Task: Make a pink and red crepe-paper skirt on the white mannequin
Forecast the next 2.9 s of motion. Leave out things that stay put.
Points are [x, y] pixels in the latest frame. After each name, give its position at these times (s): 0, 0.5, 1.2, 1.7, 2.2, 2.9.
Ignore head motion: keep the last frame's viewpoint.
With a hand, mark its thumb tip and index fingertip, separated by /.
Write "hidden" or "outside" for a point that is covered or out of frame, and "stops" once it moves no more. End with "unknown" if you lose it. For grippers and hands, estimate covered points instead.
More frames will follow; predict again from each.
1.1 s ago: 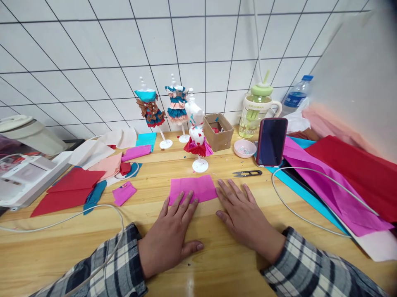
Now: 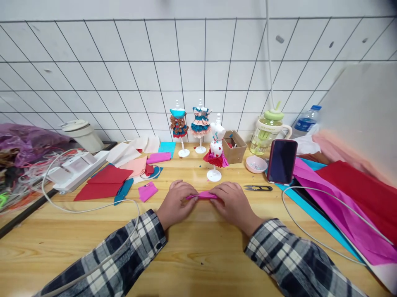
magenta crepe paper strip: [204, 196] [203, 193] [206, 191] [205, 191] [205, 192] [209, 202]
left hand: [198, 197]/[199, 197] [190, 186]/[189, 187] [189, 183]/[187, 184] [185, 182]/[185, 183] [185, 182]/[185, 183] [190, 208]/[201, 211]
right hand: [211, 200]/[210, 194] [218, 194]/[214, 195] [224, 185]/[221, 186] [223, 185]/[222, 187] [224, 184]/[222, 186] [219, 199]/[215, 198]

